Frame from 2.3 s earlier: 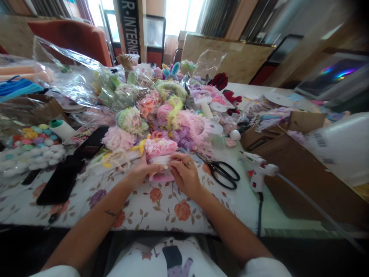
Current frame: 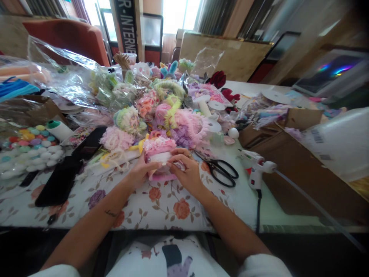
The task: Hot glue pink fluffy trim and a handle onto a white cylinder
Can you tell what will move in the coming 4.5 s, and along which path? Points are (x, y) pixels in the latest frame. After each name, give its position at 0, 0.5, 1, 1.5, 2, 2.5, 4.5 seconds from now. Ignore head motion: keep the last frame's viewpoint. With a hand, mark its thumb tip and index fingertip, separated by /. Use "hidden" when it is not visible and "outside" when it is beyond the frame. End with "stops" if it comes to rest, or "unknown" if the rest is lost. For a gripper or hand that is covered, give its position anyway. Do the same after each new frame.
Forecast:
white cylinder basket with pink fluffy trim and handle: (160, 155) (160, 151) (158, 150) (154, 146) stops
white hot glue gun: (255, 164) (255, 164) (224, 167) (192, 170) (188, 171) (187, 171) (199, 174)
left hand: (163, 164)/(161, 150) (158, 161)/(158, 145) (157, 160)/(158, 146) (154, 155)/(153, 141) (155, 156)/(155, 141) stops
right hand: (170, 162)/(170, 163) (236, 167)/(237, 167) unknown

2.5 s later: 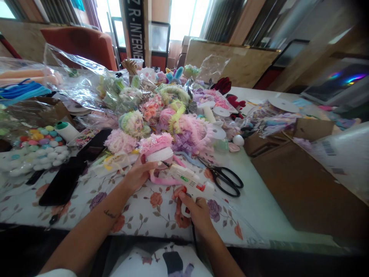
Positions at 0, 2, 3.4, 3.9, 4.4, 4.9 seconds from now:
white hot glue gun: (190, 179) (202, 183) (263, 173) stops
left hand: (160, 163)/(159, 147) (160, 161)/(157, 145) (160, 160)/(152, 144) (163, 162)/(156, 151) stops
right hand: (179, 190)/(174, 197) (193, 189)/(194, 195) (173, 165)/(173, 168) (169, 164)/(168, 165) (170, 164)/(167, 163) (170, 163)/(166, 161)

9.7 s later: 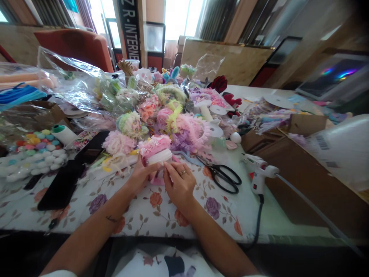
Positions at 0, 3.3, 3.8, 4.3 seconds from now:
right hand: (166, 169)/(162, 161) (165, 166)/(171, 149) stops

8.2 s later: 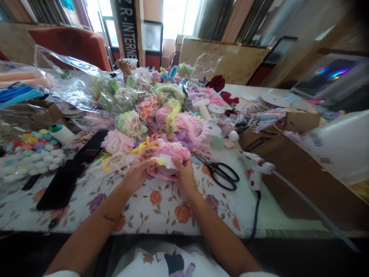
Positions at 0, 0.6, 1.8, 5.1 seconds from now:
white cylinder basket with pink fluffy trim and handle: (168, 159) (169, 160) (156, 154) hidden
white hot glue gun: (255, 165) (255, 165) (255, 165) (181, 178)
left hand: (157, 159)/(156, 153) (159, 157)/(156, 152) (148, 151)/(151, 146) unknown
right hand: (174, 156)/(178, 149) (177, 154)/(176, 147) (216, 166)/(212, 160) (169, 184)/(168, 196)

